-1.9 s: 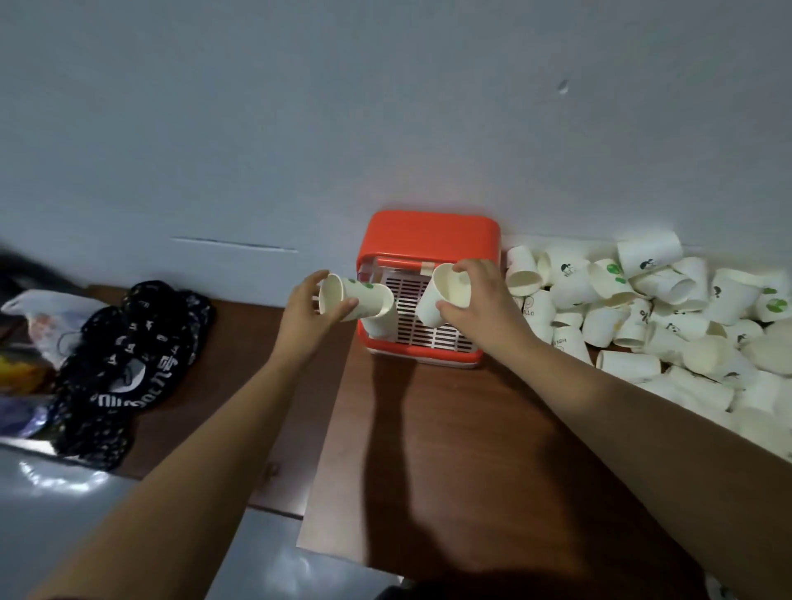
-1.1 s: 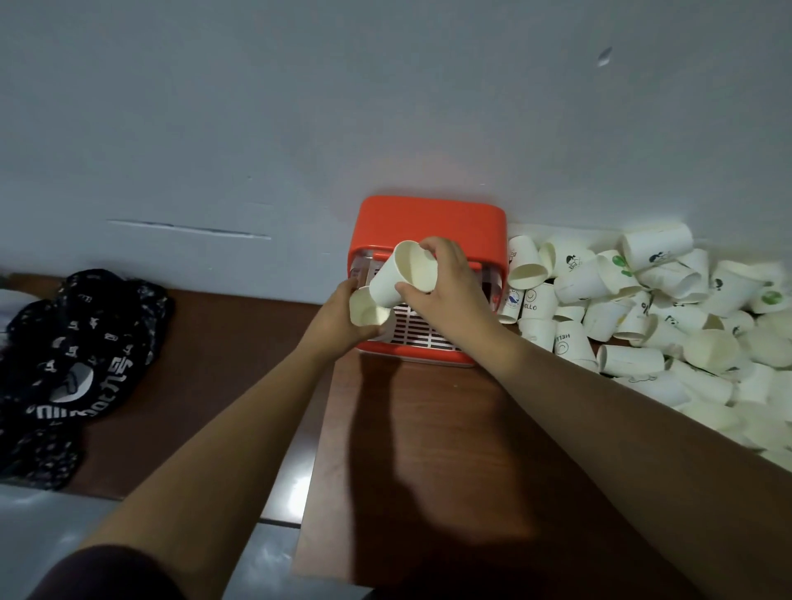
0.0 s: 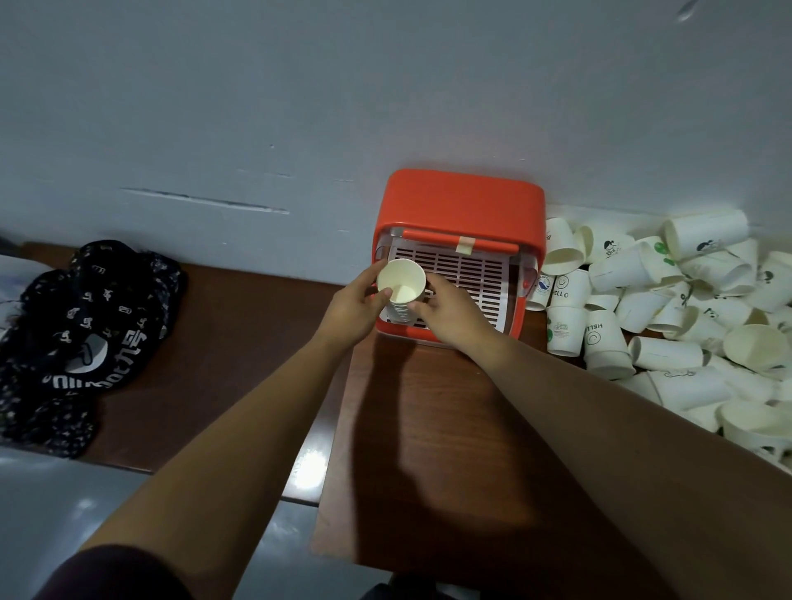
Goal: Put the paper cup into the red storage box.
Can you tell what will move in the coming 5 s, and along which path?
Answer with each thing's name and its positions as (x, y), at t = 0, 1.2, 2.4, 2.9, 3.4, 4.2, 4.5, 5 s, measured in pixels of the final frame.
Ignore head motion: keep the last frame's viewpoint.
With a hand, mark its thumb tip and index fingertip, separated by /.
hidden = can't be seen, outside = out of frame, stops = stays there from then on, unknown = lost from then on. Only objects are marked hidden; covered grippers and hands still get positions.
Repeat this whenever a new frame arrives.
tall stack of white paper cups: (401, 309) (401, 309) (401, 309) (401, 309) (401, 309) (406, 295) (408, 288) (408, 260)
white paper cup: (401, 283) (446, 282) (446, 282) hidden hidden hidden hidden hidden
paper cup with green logo: (660, 261) (660, 261) (621, 258) (438, 273) (391, 254) (401, 277) (407, 273) (406, 248)
paper cup with cartoon head: (707, 233) (707, 233) (710, 248) (549, 277) (501, 296) (481, 306) (473, 305) (466, 293)
left hand: (387, 289)/(385, 263) (673, 296)/(647, 264) (651, 284)/(632, 231) (465, 302)/(428, 252) (415, 277)/(377, 239) (422, 319)/(389, 274) (420, 310)/(395, 270) (425, 278)/(389, 245)
right hand: (408, 303)/(415, 274) (768, 318)/(787, 296) (713, 274)/(738, 242) (545, 306)/(562, 269) (495, 320)/(516, 286) (475, 321)/(494, 293) (467, 319)/(484, 291) (460, 314)/(478, 287)

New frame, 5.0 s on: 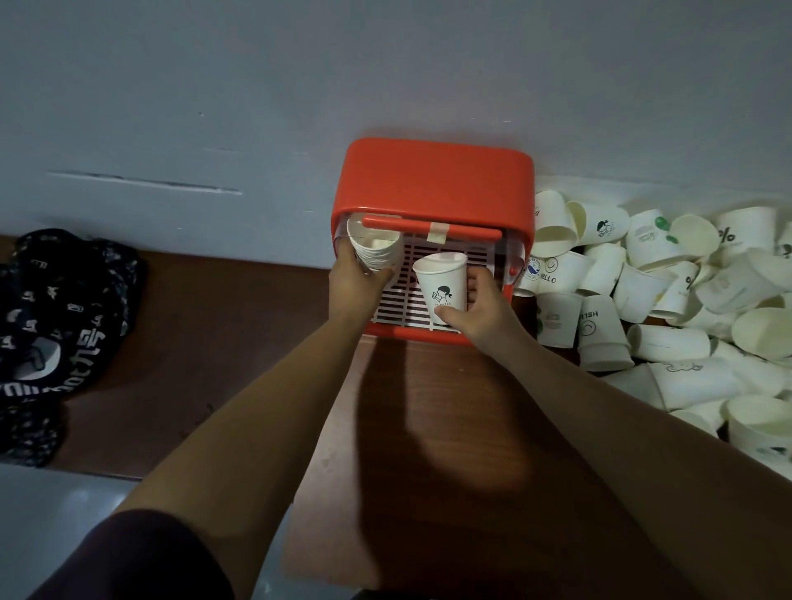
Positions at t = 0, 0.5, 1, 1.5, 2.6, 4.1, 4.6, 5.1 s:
paper cup with cartoon head: (443, 286) (433, 287) (422, 295) (415, 299) (413, 300) (413, 300) hidden hidden
white printed paper cup: hidden hidden hidden hidden (662, 397) (404, 290) (418, 306) (405, 307)
paper cup with line drawing: (693, 381) (693, 381) (693, 381) (693, 381) (693, 397) (535, 316) (486, 299) (423, 300)
left hand: (395, 269)/(353, 230) (391, 274)/(375, 265) (408, 304)/(406, 278) (399, 303)/(388, 282) (647, 412)/(642, 372) (426, 312)/(389, 269) (427, 334)/(410, 285) (390, 299)/(389, 283)
right hand: (436, 312)/(457, 278) (426, 316)/(446, 275) (421, 318)/(434, 285) (428, 319)/(450, 279) (724, 436)/(724, 388) (540, 333)/(555, 285) (486, 313)/(512, 272) (418, 327)/(431, 274)

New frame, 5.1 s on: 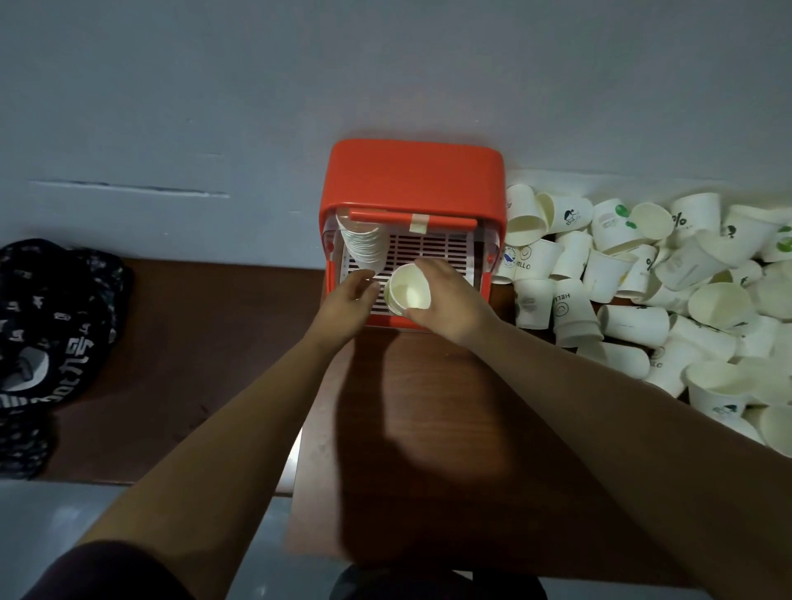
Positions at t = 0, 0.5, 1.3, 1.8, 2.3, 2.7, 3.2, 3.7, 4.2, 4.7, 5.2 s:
paper cup with black lettering: (615, 360) (615, 360) (646, 370) (618, 368) (505, 366) (487, 350) (395, 287) (402, 290) (399, 294) hidden hidden
paper cup with HELLO print: (573, 306) (573, 306) (573, 306) (573, 306) (559, 307) (585, 338) (557, 304) (483, 288) (418, 286) (410, 290) (412, 292)
white paper cup with creased rim: hidden hidden hidden hidden hidden (560, 341) (544, 335) (544, 335) (544, 335) (544, 335) (537, 339)
left hand: (379, 288)/(377, 274) (391, 309)/(381, 279) (614, 390)/(598, 338) (595, 391)/(583, 346) (502, 391)/(483, 352) (487, 370)/(465, 333) (410, 290)/(376, 257) (414, 314)/(399, 266) (384, 302)/(389, 278) (402, 305)/(390, 278) (486, 357)/(485, 343)
right hand: (406, 313)/(416, 263) (416, 318)/(424, 276) (663, 393)/(662, 356) (637, 359)/(634, 344) (560, 331)/(582, 323) (592, 342)/(626, 314) (552, 320)/(593, 282) (476, 299)/(515, 258) (410, 307)/(426, 262) (434, 314)/(444, 273) (534, 357)/(550, 319)

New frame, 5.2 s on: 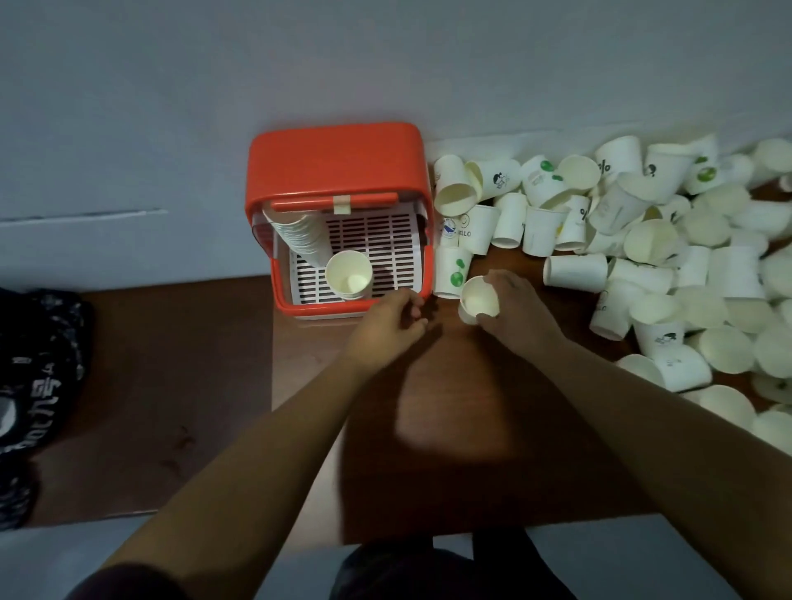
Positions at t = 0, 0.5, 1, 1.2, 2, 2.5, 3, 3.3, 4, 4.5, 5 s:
white paper cup with creased rim: (478, 301) (490, 321) (498, 296) (489, 293) (328, 262) (351, 274) (343, 280) hidden hidden hidden hidden
paper cup with cartoon head: (575, 272) (575, 272) (562, 283) (545, 279) (441, 266) (429, 273) (356, 265) (349, 273) stops
paper cup with green logo: hidden hidden hidden hidden hidden hidden hidden hidden (658, 364) (658, 364) (641, 383)
plain white paper cup: (696, 458) (696, 458) (696, 458) (696, 458) (696, 458) (696, 458) (696, 458) (696, 458) (696, 458) (696, 458) (680, 455)
left hand: (427, 325)/(425, 312) (499, 346)/(475, 297) (511, 315)/(481, 271) (493, 318)/(472, 272) (355, 278)/(315, 236) (364, 295)/(339, 249) (325, 295)/(328, 263) (343, 296)/(334, 263) (398, 326)/(384, 332) (666, 407)/(638, 360) (659, 423)/(639, 374)
right hand: (478, 319)/(489, 280) (511, 333)/(500, 308) (594, 319)/(596, 290) (564, 312)/(571, 274) (448, 287)/(465, 234) (430, 286)/(448, 237) (351, 290)/(362, 239) (356, 289)/(362, 244) (516, 314)/(533, 287) outside (726, 491)/(724, 451)

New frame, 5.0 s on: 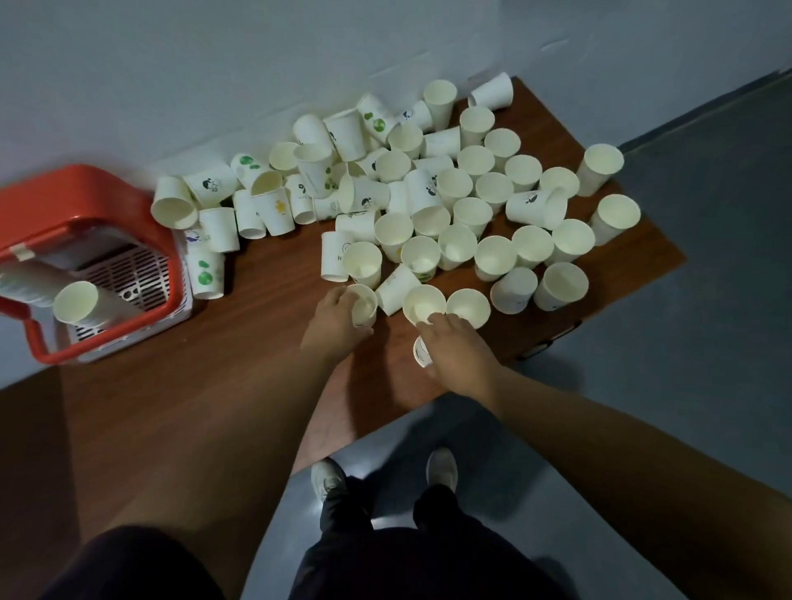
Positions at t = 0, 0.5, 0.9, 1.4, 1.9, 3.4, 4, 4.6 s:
paper cup with green logo: (359, 306) (346, 327) (326, 331) (355, 328) (256, 311) (68, 305) hidden hidden
plain white paper cup: (424, 351) (405, 331) (479, 281) (442, 300) (289, 286) (59, 277) (71, 302) (73, 300)
paper cup with dark logo: (468, 309) (469, 362) (474, 407) (437, 437) (437, 437) hidden hidden hidden
left hand: (372, 332)/(354, 299) (357, 340)/(337, 307) (331, 344)/(309, 314) (357, 332)/(339, 301) (257, 313)/(241, 285) (57, 315)/(43, 285) (60, 320)/(50, 290) (90, 312)/(88, 304)
right hand: (434, 364)/(428, 334) (406, 322)/(403, 292) (503, 284)/(506, 281) (463, 297)/(464, 295) (289, 297)/(297, 271) (49, 303)/(55, 254) (61, 327)/(77, 280) (205, 288)/(219, 261)

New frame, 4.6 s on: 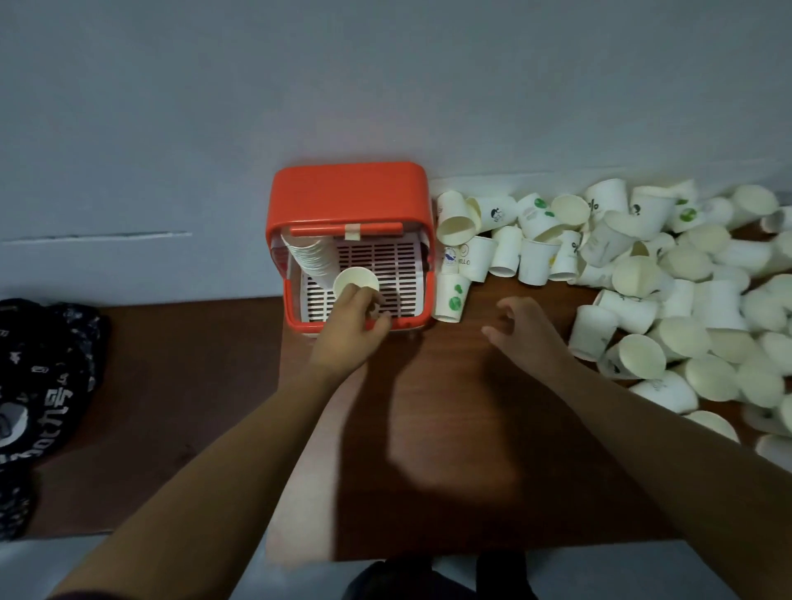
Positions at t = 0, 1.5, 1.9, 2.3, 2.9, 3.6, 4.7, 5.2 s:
paper cup with green circles: (450, 297) (464, 305) (470, 324) (365, 270) (353, 274) (351, 298) hidden hidden
white paper cup with faint print: (592, 333) (540, 341) (526, 315) (472, 270) (431, 269) (367, 273) (365, 289) (365, 289)
left hand: (393, 317)/(390, 307) (470, 336)/(464, 287) (477, 343)/(466, 298) (381, 292)/(352, 237) (366, 297)/(339, 248) (358, 311)/(346, 271) (451, 336)/(447, 326) (676, 415)/(660, 382)
right hand: (491, 330)/(506, 305) (552, 331)/(555, 329) (541, 322)/(547, 320) (487, 284)/(491, 286) (437, 287)/(454, 251) (371, 294)/(386, 253) (575, 343)/(596, 312) (756, 462)/(777, 436)

